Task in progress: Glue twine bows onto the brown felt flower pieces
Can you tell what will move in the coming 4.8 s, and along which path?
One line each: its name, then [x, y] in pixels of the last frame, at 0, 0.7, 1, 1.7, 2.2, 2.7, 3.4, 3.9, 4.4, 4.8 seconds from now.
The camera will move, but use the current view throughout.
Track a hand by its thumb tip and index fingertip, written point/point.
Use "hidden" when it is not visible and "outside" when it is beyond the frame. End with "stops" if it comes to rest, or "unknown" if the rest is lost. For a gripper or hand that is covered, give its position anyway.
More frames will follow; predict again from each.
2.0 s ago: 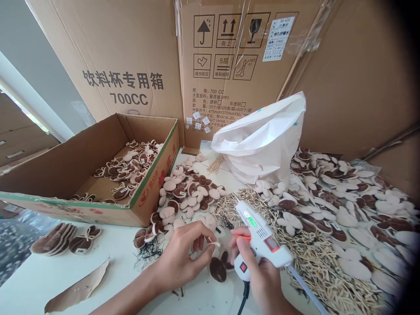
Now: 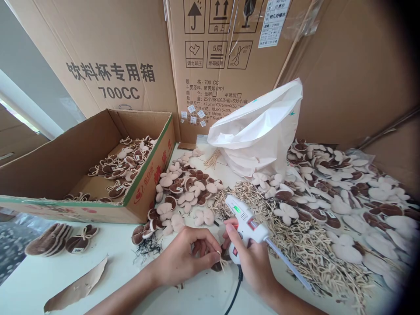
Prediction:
white hot glue gun: [246, 224] [244, 225] [246, 225] [250, 224] [247, 223] [243, 224] [241, 223] [239, 224] [235, 225] [229, 227]
brown felt flower piece: [219, 261] [219, 262] [218, 258] [216, 248] [211, 233] [213, 237] [214, 244] [208, 228] [197, 218] [199, 218]
beige twine bow: [220, 257] [220, 259] [221, 257] [217, 245] [213, 229] [213, 234] [216, 242] [209, 224] [199, 214] [201, 215]
left hand: [220, 255]/[221, 255] [214, 254]/[219, 254] [216, 265]/[221, 249] [217, 247]/[212, 240] [213, 230]/[205, 228] [217, 242]/[206, 232] [219, 243]/[218, 234] [206, 221]/[205, 217] [196, 210]/[192, 207] [198, 210]/[193, 209]
right hand: [228, 223]/[226, 226] [227, 226]/[225, 229] [228, 226]/[226, 228] [230, 224]/[228, 224] [225, 227]/[226, 224] [223, 230]/[224, 225] [221, 229]/[221, 226] [221, 227]/[221, 227] [219, 230]/[218, 230] [216, 234]/[216, 236]

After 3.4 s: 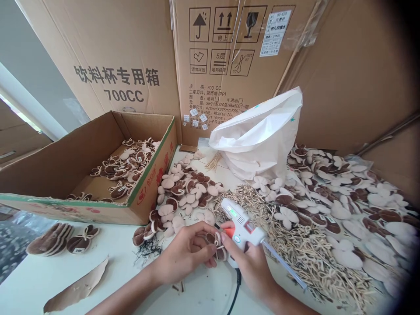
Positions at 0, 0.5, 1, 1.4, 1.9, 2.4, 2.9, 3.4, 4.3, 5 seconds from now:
white hot glue gun: [242, 226] [240, 227] [237, 227] [231, 229] [227, 233] [227, 233] [227, 233] [229, 233] [233, 234] [232, 237]
brown felt flower piece: [216, 247] [209, 230] [199, 220] [201, 221] [203, 225] [203, 226] [203, 226] [204, 225] [197, 213] [194, 211]
beige twine bow: [218, 244] [210, 227] [200, 216] [202, 217] [204, 219] [204, 220] [204, 221] [204, 220] [197, 208] [194, 206]
left hand: [221, 245]/[220, 237] [208, 223]/[206, 219] [198, 212]/[193, 209] [200, 212]/[194, 211] [203, 214]/[198, 219] [202, 215]/[200, 222] [202, 214]/[201, 222] [202, 215]/[200, 222] [195, 208]/[190, 206] [192, 206]/[189, 201]
right hand: [222, 232]/[223, 229] [223, 230]/[222, 229] [221, 233]/[220, 233] [218, 237]/[217, 239] [214, 243]/[214, 245] stops

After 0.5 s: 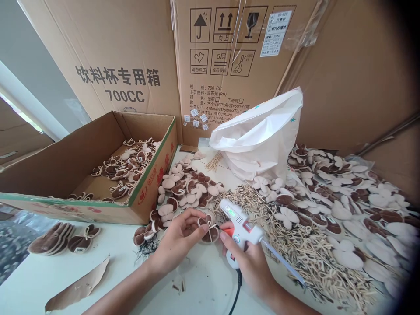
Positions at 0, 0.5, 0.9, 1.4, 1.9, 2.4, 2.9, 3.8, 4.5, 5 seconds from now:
white hot glue gun: [240, 227] [237, 227] [231, 229] [227, 233] [227, 233] [227, 233] [229, 233] [233, 234] [232, 237] [232, 240]
brown felt flower piece: [209, 230] [199, 220] [201, 221] [203, 225] [203, 226] [203, 226] [204, 225] [198, 213] stops
beige twine bow: [211, 227] [201, 216] [203, 217] [204, 219] [204, 220] [204, 221] [205, 220] [198, 208] stops
left hand: [209, 223]/[206, 219] [198, 212]/[194, 209] [200, 212]/[195, 211] [204, 214]/[198, 219] [203, 215]/[200, 222] [203, 214]/[201, 222] [202, 215]/[200, 222] [196, 208]/[191, 206] [192, 206]/[189, 201] [194, 206]/[192, 202]
right hand: [223, 230]/[222, 229] [221, 233]/[220, 233] [218, 237]/[217, 239] [215, 243]/[214, 245] stops

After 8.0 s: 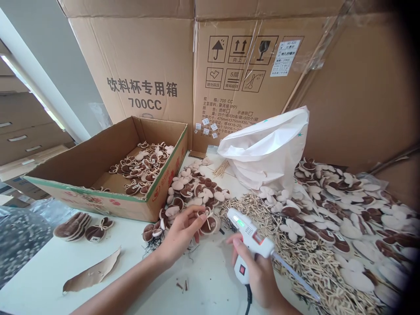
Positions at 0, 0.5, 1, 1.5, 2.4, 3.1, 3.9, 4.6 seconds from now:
white hot glue gun: [249, 236] [246, 233] [242, 233] [249, 235] [258, 233] [253, 232] [248, 233] [246, 232]
brown felt flower piece: [208, 223] [219, 252] [216, 251] [221, 249] [227, 242] [225, 242] [222, 242] [221, 244]
beige twine bow: [208, 217] [222, 249] [220, 248] [224, 247] [231, 240] [227, 240] [224, 241] [223, 244]
left hand: [207, 213]/[208, 212] [222, 245]/[216, 227] [220, 238]/[213, 228] [212, 222]/[210, 227] [206, 234]/[208, 231] [209, 223]/[210, 231] [212, 226]/[212, 232] [217, 234]/[214, 236]
right hand: [236, 236]/[232, 246] [228, 235]/[231, 243] [227, 236]/[228, 244] [232, 235]/[233, 242] [240, 232]/[240, 237] [236, 232]/[236, 239] [233, 231]/[233, 238] [232, 231]/[233, 239]

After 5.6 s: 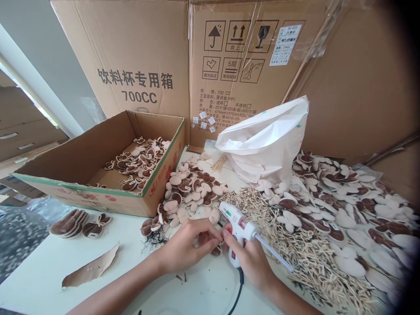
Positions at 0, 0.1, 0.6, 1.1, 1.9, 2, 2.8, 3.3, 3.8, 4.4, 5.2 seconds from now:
brown felt flower piece: [217, 245] [217, 245] [215, 242] [215, 242] [215, 242] [217, 243] [218, 248] [221, 258] [221, 258] [221, 257] [219, 254]
beige twine bow: [219, 240] [218, 240] [215, 239] [216, 239] [216, 238] [217, 239] [218, 244] [221, 254] [220, 254] [219, 253] [217, 252]
left hand: [217, 241]/[224, 243] [216, 243]/[225, 246] [196, 207]/[195, 215] [203, 211]/[200, 207] [210, 231]/[211, 229] [212, 234]/[212, 230] [215, 242]/[217, 237] [219, 255]/[218, 244] [216, 255]/[218, 248] [212, 252]/[219, 252] [210, 251]/[218, 248]

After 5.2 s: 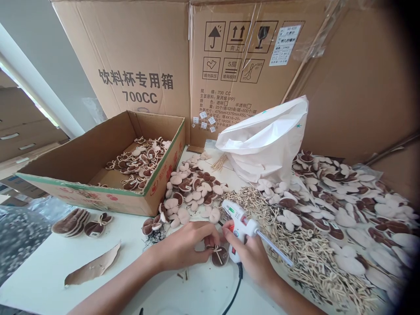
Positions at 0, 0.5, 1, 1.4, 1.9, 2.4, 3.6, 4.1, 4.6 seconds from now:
white hot glue gun: [240, 222] [236, 223] [237, 223] [247, 220] [247, 220] [249, 220] [245, 221] [244, 220] [242, 221]
brown felt flower piece: [220, 253] [219, 251] [212, 244] [218, 232] [218, 232] [219, 231] [218, 233] [217, 229] [217, 229]
beige twine bow: [218, 250] [218, 251] [214, 243] [221, 232] [220, 232] [221, 230] [220, 231] [220, 228] [221, 227]
left hand: [211, 249]/[219, 247] [212, 247]/[219, 242] [212, 229]/[214, 230] [215, 236]/[222, 233] [214, 241]/[219, 243] [211, 233]/[214, 221] [220, 240]/[223, 225] [218, 228]/[220, 222] [216, 223]/[221, 225]
right hand: [226, 226]/[227, 230] [221, 231]/[222, 235] [220, 233]/[222, 232] [227, 223]/[231, 223] [228, 224]/[231, 223] [228, 223]/[231, 223] [227, 225]/[229, 225] stops

